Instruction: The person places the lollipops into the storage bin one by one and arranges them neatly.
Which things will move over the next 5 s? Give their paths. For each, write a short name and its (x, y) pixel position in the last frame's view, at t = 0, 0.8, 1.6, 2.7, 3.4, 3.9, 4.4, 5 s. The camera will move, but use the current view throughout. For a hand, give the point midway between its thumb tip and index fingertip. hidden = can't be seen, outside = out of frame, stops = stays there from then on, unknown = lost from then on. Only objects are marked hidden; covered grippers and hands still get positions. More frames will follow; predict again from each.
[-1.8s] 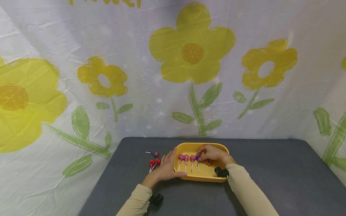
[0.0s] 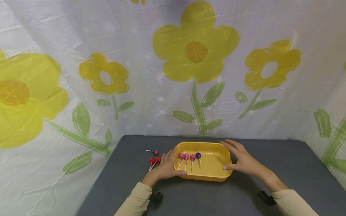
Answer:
purple lollipop: (155, 152) (155, 152) hidden (155, 152) (156, 152) (156, 150) (157, 140) (167, 134)
right hand: (218, 155) (224, 160) stops

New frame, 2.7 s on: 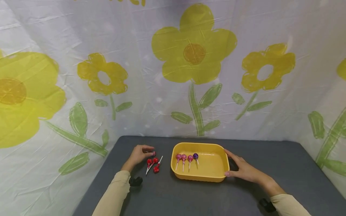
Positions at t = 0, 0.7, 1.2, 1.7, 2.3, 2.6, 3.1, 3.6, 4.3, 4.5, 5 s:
purple lollipop: (152, 153) (154, 153) (153, 151) (155, 141) (165, 135) (169, 134) (187, 135) (198, 142) (203, 150) (204, 152) (202, 154)
left hand: (151, 151) (153, 153) (152, 150) (156, 140) (164, 133) (168, 131) (185, 131) (195, 139) (201, 146) (201, 148) (200, 150)

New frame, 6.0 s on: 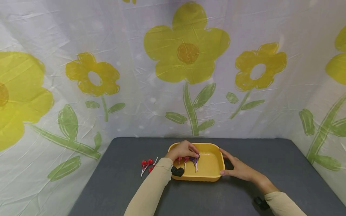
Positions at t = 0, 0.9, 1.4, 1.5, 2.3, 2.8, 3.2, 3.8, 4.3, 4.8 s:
left hand: (196, 155) (194, 156) (195, 156) (195, 156) (192, 150) (176, 144) (157, 147) (142, 157) (142, 161) (143, 162)

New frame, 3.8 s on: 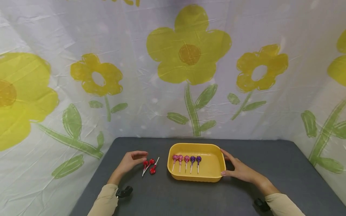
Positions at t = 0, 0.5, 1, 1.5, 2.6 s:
red lollipop: (145, 164) (145, 163) (147, 163) (147, 163) (163, 138)
left hand: (144, 156) (143, 161) (145, 162) (144, 162) (161, 136)

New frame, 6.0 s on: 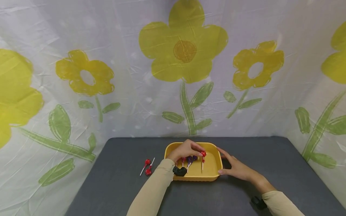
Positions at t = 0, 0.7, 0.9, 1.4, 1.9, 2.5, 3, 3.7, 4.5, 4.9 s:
left hand: (201, 153) (199, 157) (199, 157) (198, 158) (198, 158) (194, 153) (171, 143) (148, 153) (146, 161) (146, 162)

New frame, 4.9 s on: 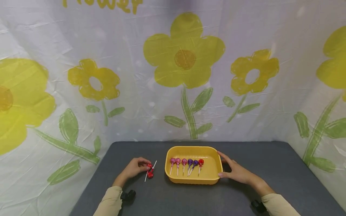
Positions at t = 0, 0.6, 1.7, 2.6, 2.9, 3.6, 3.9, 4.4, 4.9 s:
red lollipop: (149, 167) (147, 159) (180, 144) (205, 152) (206, 151) (207, 149) (207, 151) (207, 155) (207, 157)
left hand: (148, 165) (147, 158) (179, 143) (203, 150) (203, 149) (205, 148) (205, 150) (206, 153) (205, 155)

